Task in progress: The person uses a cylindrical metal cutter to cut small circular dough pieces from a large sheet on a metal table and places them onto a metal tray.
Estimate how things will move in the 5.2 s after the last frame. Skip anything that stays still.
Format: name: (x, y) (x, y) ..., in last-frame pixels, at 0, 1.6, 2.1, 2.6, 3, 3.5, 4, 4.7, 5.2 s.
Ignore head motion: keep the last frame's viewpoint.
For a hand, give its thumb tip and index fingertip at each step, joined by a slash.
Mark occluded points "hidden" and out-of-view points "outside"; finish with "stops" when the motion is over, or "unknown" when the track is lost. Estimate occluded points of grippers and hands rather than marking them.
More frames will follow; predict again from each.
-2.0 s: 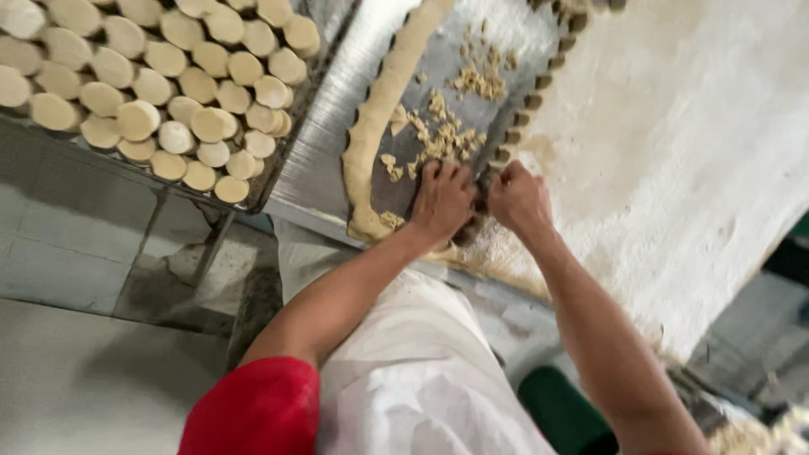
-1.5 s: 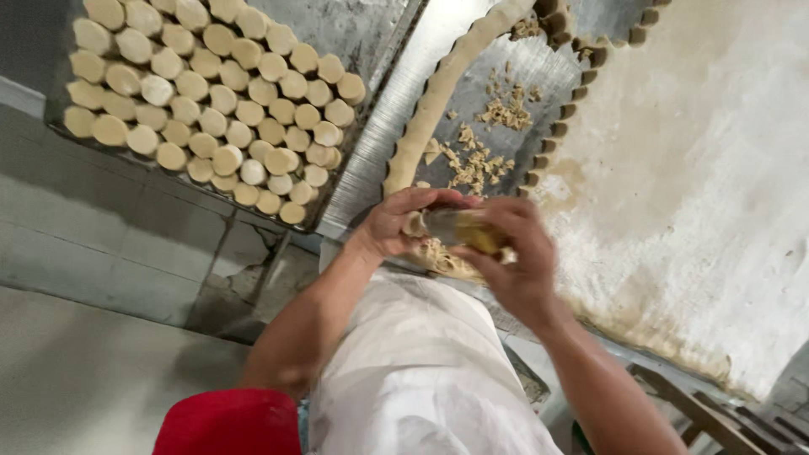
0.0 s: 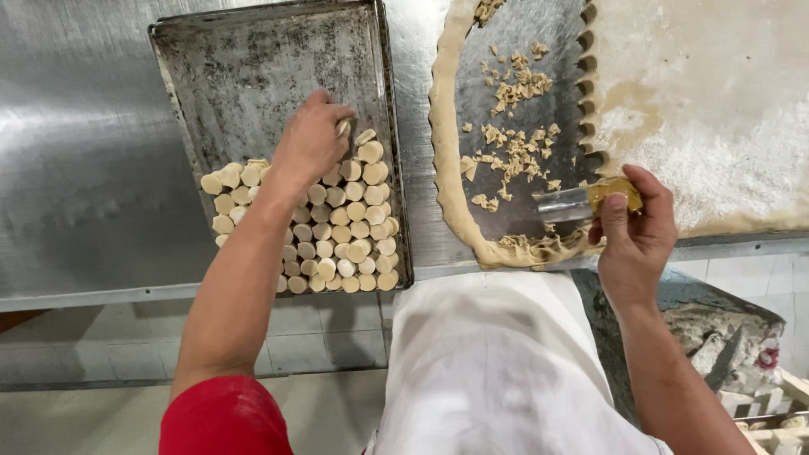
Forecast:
cylindrical metal cutter with yellow grip: (587, 201) (640, 145) (622, 128) (643, 117) (617, 105) (651, 88) (629, 87) (516, 185) (632, 94)
stack of dough rounds: hidden hidden hidden hidden hidden hidden hidden (484, 194) (507, 136)
left hand: (345, 131)/(356, 114) (517, 148)/(521, 152) (596, 141)/(604, 128) (590, 128)/(605, 113) (599, 122)/(602, 111) (597, 108)/(612, 99) (600, 101)/(602, 102) (494, 150)/(527, 136) (487, 112)/(525, 88)
right hand: (614, 195)/(624, 170) (632, 149)/(658, 140) (610, 131)/(637, 116) (616, 117)/(626, 103) (625, 115)/(646, 105) (623, 91)/(647, 76) (627, 89)/(648, 82) (542, 191)/(535, 151) (665, 114)/(687, 51)

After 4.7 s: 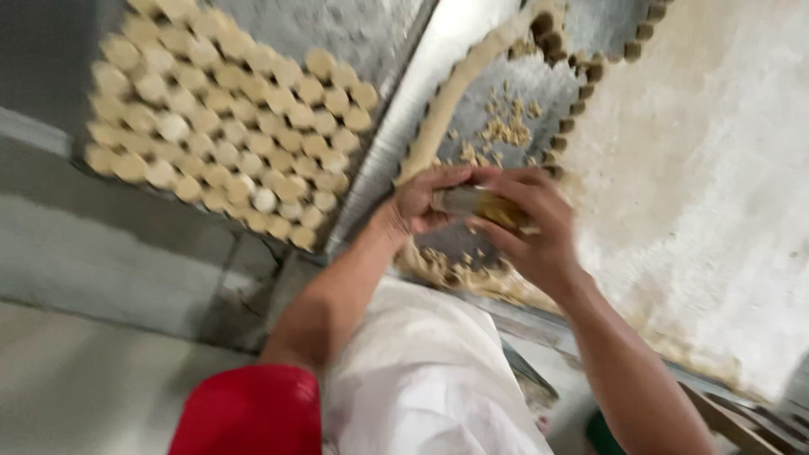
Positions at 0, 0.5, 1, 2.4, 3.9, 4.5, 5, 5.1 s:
cylindrical metal cutter with yellow grip: (483, 205) (635, 176) (573, 248) (563, 166) (596, 136) (576, 128) (487, 191) (518, 188)
stack of dough rounds: (439, 200) (500, 160) (297, 54) hidden hidden hidden hidden hidden
stack of dough rounds: hidden hidden hidden hidden hidden hidden (444, 187) (461, 190)
left hand: (469, 167)/(500, 172) (498, 128)/(536, 129) (298, 70)/(307, 42) (542, 164)/(552, 158) (556, 127)/(583, 124) (553, 149)/(551, 145) (477, 157)/(510, 157) (482, 158)/(512, 161)
right hand: (499, 221)/(517, 184) (655, 202)/(682, 167) (600, 236)/(611, 231) (570, 171)/(581, 170) (589, 127)/(606, 125) (574, 125)/(587, 127) (498, 210)/(516, 173) (517, 213)/(544, 171)

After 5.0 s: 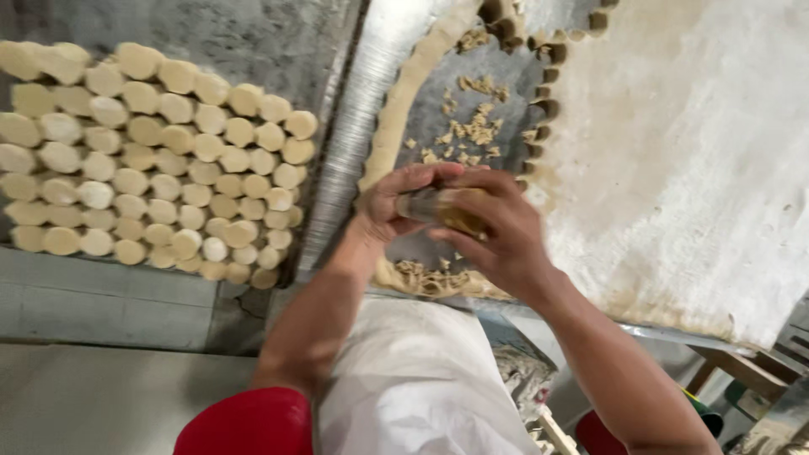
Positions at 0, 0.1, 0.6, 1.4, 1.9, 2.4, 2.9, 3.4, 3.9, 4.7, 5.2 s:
cylindrical metal cutter with yellow grip: (445, 209) (473, 210) (591, 187) (537, 226) (539, 216) (575, 95) (558, 83) (586, 80) (566, 70) (576, 61) (521, 138)
stack of dough rounds: (403, 205) (421, 207) (475, 170) (97, 5) hidden hidden hidden hidden hidden hidden hidden
left hand: (433, 169)/(468, 166) (439, 170)/(470, 171) (467, 141)/(508, 127) (111, 41)/(122, 6) (48, 32)/(65, 11) (502, 91)/(496, 100) (534, 97)/(540, 91) (539, 85)/(565, 69) (539, 94)/(541, 83) (546, 95)/(559, 87) (507, 102)/(522, 78)
right hand: (460, 226)/(473, 187) (475, 236)/(498, 191) (647, 210)/(658, 174) (559, 226)/(568, 212) (527, 224)/(558, 205) (576, 103)/(594, 99) (553, 82)/(573, 81) (573, 72)/(593, 67) (565, 86)/(581, 79) (593, 57)/(603, 56) (512, 154)/(513, 139)

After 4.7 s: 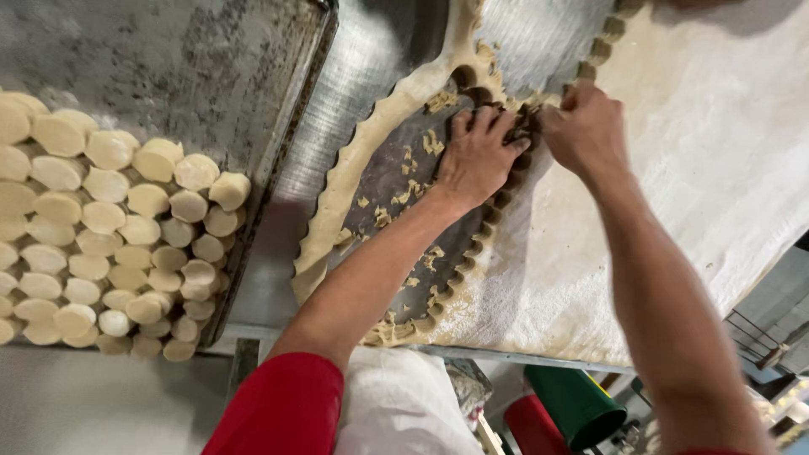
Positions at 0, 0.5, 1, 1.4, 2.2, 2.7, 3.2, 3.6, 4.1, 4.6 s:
cylindrical metal cutter with yellow grip: (544, 114) (479, 202) (479, 345) (533, 330) (466, 347) (473, 305) (455, 314) (442, 300) (464, 294) (454, 281)
stack of dough rounds: hidden hidden (411, 272) (404, 267) (205, 98) hidden hidden hidden hidden hidden
left hand: (510, 147)/(524, 141) (468, 163)/(487, 137) (429, 239)/(469, 252) (391, 235)/(445, 228) (181, 111)/(225, 80) (163, 78)/(180, 38) (423, 316)/(422, 304) (427, 320)/(420, 307) (430, 289)/(452, 275) (432, 286)/(433, 278)
right hand: (561, 114)/(571, 113) (468, 216)/(471, 203) (459, 360)/(478, 333) (577, 384)/(591, 343) (479, 342)/(492, 339) (459, 309)/(486, 292) (452, 316)/(471, 302) (446, 307)/(461, 302) (457, 296)/(470, 285) (458, 291)/(469, 286)

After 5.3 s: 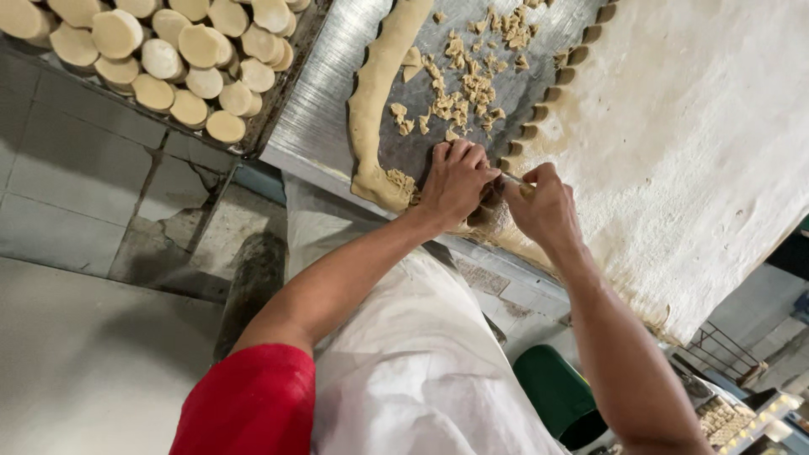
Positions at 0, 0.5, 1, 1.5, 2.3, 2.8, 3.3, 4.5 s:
cylindrical metal cutter with yellow grip: (517, 186) (490, 183) (596, 138) (606, 141) (537, 205) (523, 195) (523, 174) (527, 165)
stack of dough rounds: hidden hidden (472, 121) outside outside hidden hidden hidden
left hand: (482, 177)/(494, 174) (474, 181)/(488, 154) (490, 80)/(525, 92) outside outside outside (490, 164)/(503, 162) (507, 146)/(508, 147)
right hand: (507, 187)/(521, 186) (477, 198)/(484, 175) (584, 172)/(635, 133) (647, 148)/(660, 133) (535, 199)/(559, 212) (517, 189)/(530, 190) (519, 170)/(531, 172) (525, 155)/(535, 148)

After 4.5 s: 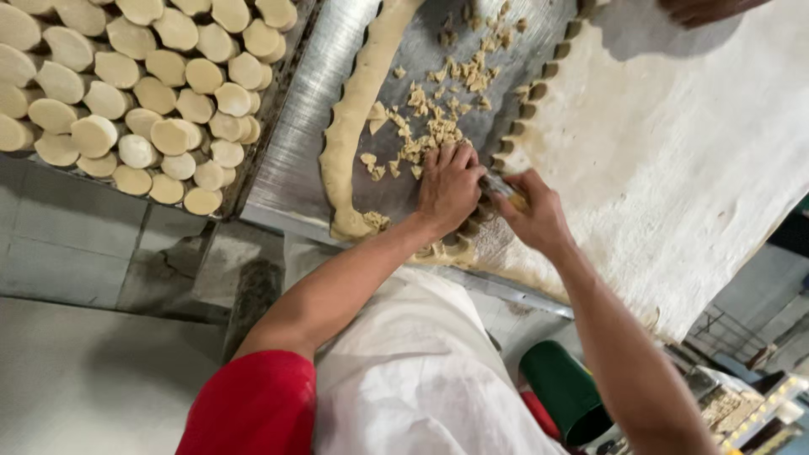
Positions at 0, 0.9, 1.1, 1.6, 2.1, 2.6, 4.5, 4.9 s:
cylindrical metal cutter with yellow grip: (503, 190) (500, 169) (444, 200) (608, 152) (592, 115) (538, 190) (533, 169) (528, 150)
stack of dough rounds: hidden hidden hidden (468, 139) (464, 120) outside hidden hidden
left hand: (483, 172)/(485, 171) (475, 168)/(489, 150) (449, 160)/(472, 154) (482, 97)/(518, 103) (463, 85)/(498, 90) outside (456, 90)/(457, 86) (499, 148)/(512, 135)
right hand: (500, 181)/(510, 172) (489, 185)/(493, 173) (451, 210)/(467, 178) (617, 176)/(661, 134) (666, 131)/(683, 100) (584, 181)/(569, 176) (528, 172)/(545, 171) (521, 144)/(540, 146)

